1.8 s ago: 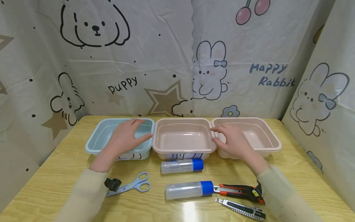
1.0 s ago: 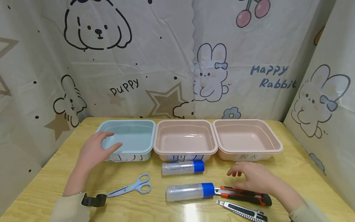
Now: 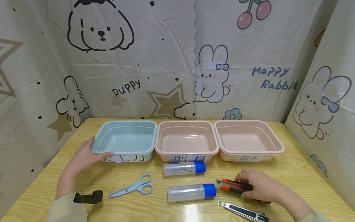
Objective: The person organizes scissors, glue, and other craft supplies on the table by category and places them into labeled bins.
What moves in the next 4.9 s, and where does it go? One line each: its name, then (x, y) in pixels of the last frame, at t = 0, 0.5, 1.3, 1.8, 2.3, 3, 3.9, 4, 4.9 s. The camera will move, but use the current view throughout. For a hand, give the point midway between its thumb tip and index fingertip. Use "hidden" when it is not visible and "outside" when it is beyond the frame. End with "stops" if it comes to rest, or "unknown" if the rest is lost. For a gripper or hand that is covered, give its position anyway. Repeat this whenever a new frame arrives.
red and black utility knife: (241, 188) (218, 166) (178, 147) (158, 142) (144, 139) (129, 138) (130, 143) (131, 148) (131, 147)
right hand: (234, 188) (213, 166) (176, 147) (158, 142) (143, 140) (130, 139) (131, 141) (131, 140) (154, 140)

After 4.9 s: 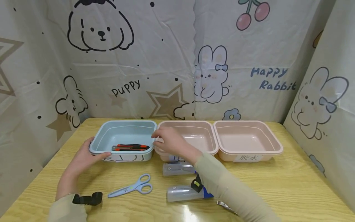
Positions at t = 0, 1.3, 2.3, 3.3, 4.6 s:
silver and black utility knife: (226, 207) (226, 207) (241, 212) (220, 176) (162, 145)
right hand: (153, 139) (225, 187) (240, 216) (220, 177) (164, 145)

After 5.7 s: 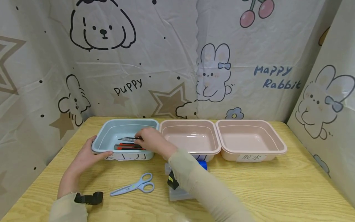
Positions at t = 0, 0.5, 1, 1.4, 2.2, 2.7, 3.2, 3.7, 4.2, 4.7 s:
left hand: (106, 142) (105, 142) (105, 142) (105, 142) (105, 142) (106, 142) (111, 147) (117, 162) (129, 177) (130, 188)
right hand: (135, 139) (132, 141) (134, 143) (134, 141) (158, 136) (183, 136) (214, 135) (242, 140) (262, 140) (273, 143)

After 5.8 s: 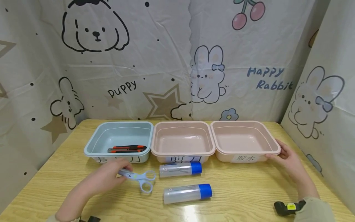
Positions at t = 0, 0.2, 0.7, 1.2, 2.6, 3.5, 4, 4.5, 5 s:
light blue scissors: (136, 177) (141, 168) (166, 150) (177, 143) (179, 149) stops
clear glue bottle with blue cap: (187, 194) (187, 194) (187, 194) (187, 194) (187, 194) (187, 194) (188, 190) (187, 188) (191, 183)
left hand: (131, 173) (137, 166) (162, 148) (173, 142) (176, 144) (181, 190) (178, 192) (177, 187) (182, 181)

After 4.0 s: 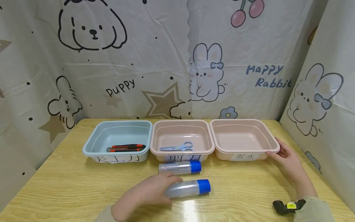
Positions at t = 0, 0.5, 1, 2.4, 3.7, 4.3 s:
clear glue bottle with blue cap: (187, 189) (186, 187) (190, 181) (233, 142) (236, 142) (236, 145)
left hand: (178, 191) (177, 186) (182, 180) (219, 143) (231, 139) (232, 137)

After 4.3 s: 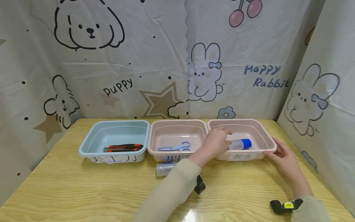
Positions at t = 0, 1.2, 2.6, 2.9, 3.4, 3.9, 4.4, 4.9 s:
clear glue bottle with blue cap: (166, 170) (166, 170) (181, 172) (181, 174) (193, 175) (218, 161) (232, 142) (242, 136)
left hand: (230, 137) (208, 155) (179, 171) (177, 169) (188, 170) (206, 159) (220, 143) (232, 137)

